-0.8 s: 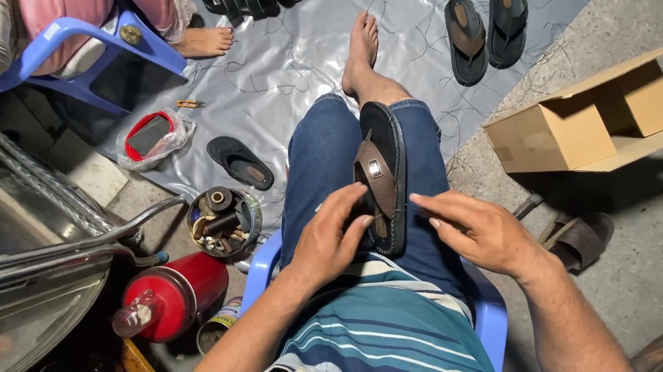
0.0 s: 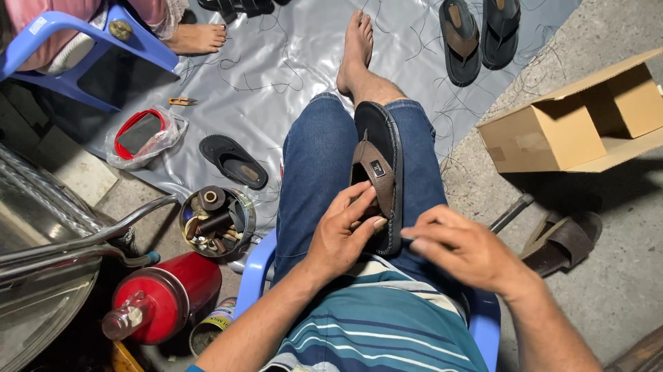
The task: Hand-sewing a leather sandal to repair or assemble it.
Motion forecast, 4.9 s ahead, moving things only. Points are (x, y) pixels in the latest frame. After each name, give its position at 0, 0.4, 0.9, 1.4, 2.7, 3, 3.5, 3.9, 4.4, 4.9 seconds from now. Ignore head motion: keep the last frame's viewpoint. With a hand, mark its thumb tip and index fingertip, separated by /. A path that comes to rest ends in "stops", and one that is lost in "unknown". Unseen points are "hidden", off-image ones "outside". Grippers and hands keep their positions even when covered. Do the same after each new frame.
thin dark sewing thread: (396, 212) (396, 213) (396, 210) hidden hidden (376, 218) (389, 214) (403, 209) stops
left hand: (381, 221)/(374, 188) (369, 216)/(364, 185) (380, 219)/(375, 188) (404, 213)/(407, 181) (386, 212)/(380, 177) (355, 243)/(357, 237) (376, 214)/(368, 199) (363, 225)/(397, 193) (412, 226)/(407, 196) (402, 205)/(409, 197)
right hand: (419, 243)/(408, 235) (419, 223)/(405, 209) (422, 224)/(405, 211) (425, 211)/(410, 198) (405, 203)/(401, 198) (407, 209)/(400, 201) (405, 212)/(398, 202) (434, 218)/(416, 201) (461, 219)/(430, 191) (414, 203)/(409, 193)

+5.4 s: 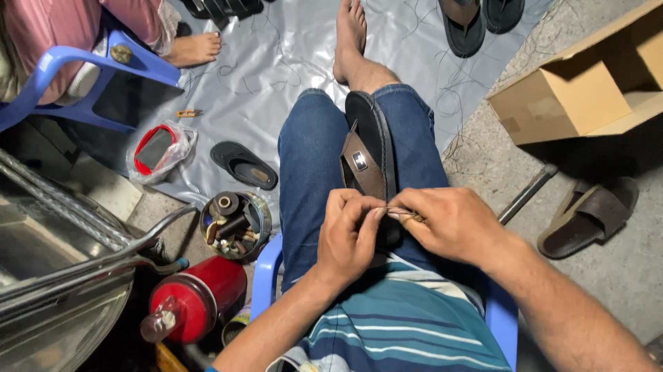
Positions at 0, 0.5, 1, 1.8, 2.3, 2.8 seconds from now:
sewing awl with brass collar: (412, 216) (416, 218) (419, 221) (425, 226) (428, 211) (429, 206)
left hand: (377, 213)/(382, 206) (384, 227)/(387, 223) (374, 228)/(379, 222) (362, 227)/(369, 225) (366, 243)/(360, 211) (361, 225)/(375, 206)
right hand: (395, 224)/(389, 209) (405, 224)/(409, 221) unknown

